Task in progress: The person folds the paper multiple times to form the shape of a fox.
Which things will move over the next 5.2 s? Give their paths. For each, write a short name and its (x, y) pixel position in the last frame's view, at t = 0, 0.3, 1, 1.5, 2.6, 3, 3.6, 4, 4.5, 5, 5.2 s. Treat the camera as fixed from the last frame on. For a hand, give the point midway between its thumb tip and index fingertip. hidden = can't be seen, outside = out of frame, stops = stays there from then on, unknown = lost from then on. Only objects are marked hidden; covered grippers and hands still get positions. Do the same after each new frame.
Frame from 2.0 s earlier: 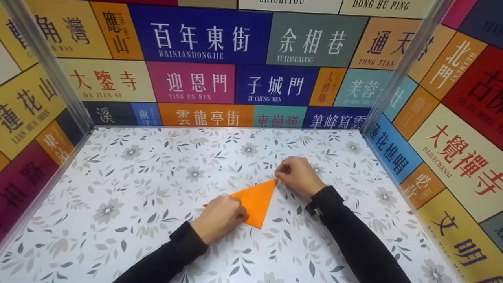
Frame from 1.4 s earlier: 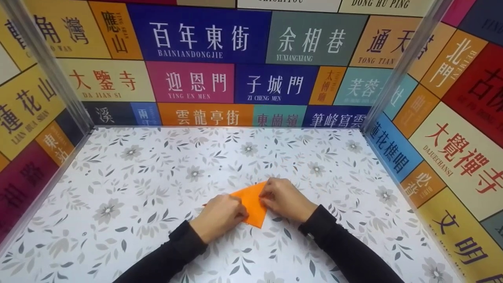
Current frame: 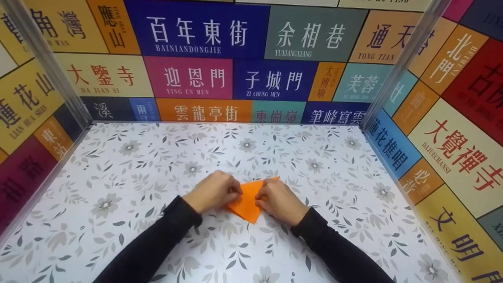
left hand: (246, 191) (249, 178) (251, 179) (249, 180) (234, 183) (228, 185) (216, 187) (208, 188) stops

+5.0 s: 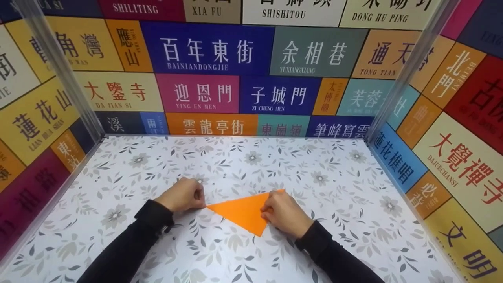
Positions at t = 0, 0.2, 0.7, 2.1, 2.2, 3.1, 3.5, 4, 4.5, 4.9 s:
orange folded paper: (248, 211) (248, 212) (249, 212) (251, 212) (251, 212) (250, 211) (251, 210) (249, 204) (249, 199) (249, 198)
left hand: (209, 201) (212, 199) (233, 201) (242, 210) (242, 210) (242, 197) (242, 192) (243, 188) (247, 182) (250, 182)
right hand: (267, 208) (267, 208) (266, 208) (267, 209) (267, 209) (266, 207) (268, 190) (261, 184) stops

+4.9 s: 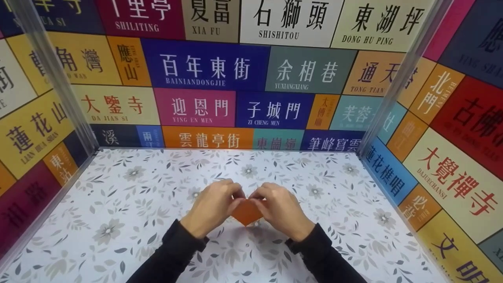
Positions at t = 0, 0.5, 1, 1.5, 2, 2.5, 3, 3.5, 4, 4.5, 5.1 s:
orange folded paper: (246, 211) (246, 208) (246, 209) (246, 209) (245, 212) (238, 200) (233, 194) (226, 187) (232, 190) (241, 199) (245, 204)
left hand: (247, 195) (245, 195) (247, 196) (248, 196) (250, 196) (237, 187) (230, 182) (222, 177) (228, 181) (239, 189) (246, 194)
right hand: (257, 196) (257, 195) (256, 196) (256, 196) (255, 196) (267, 189) (276, 182) (285, 176) (279, 176) (263, 185) (257, 194)

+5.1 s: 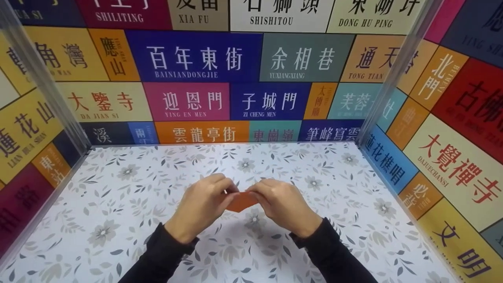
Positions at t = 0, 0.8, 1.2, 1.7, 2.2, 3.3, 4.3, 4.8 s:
orange folded paper: (241, 201) (241, 207) (243, 200) (248, 195) (251, 188) (257, 188) (250, 206) (246, 211)
left hand: (241, 190) (246, 192) (237, 186) (225, 180) (215, 174) (214, 172) (235, 188) (236, 192)
right hand: (254, 190) (252, 192) (256, 189) (266, 183) (273, 177) (279, 174) (265, 188) (261, 192)

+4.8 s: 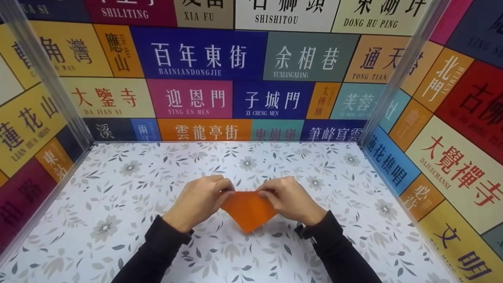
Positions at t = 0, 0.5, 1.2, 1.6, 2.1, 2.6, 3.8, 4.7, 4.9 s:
orange folded paper: (248, 209) (246, 209) (249, 220) (250, 222) (252, 222) (252, 223) (247, 220) stops
left hand: (239, 190) (236, 189) (238, 203) (235, 206) (242, 215) stops
right hand: (263, 190) (265, 187) (266, 195) (266, 199) (267, 200) (266, 201) (255, 238) (257, 235) (257, 234)

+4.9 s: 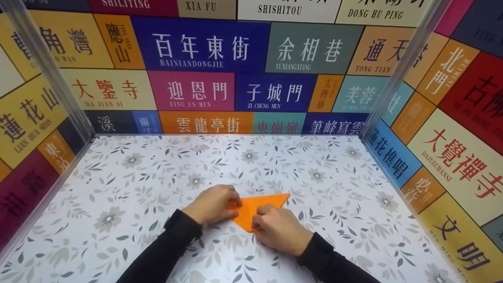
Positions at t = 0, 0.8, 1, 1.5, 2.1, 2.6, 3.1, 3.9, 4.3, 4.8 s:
right hand: (259, 226) (256, 222) (256, 220) (257, 213) (256, 201) (255, 197) stops

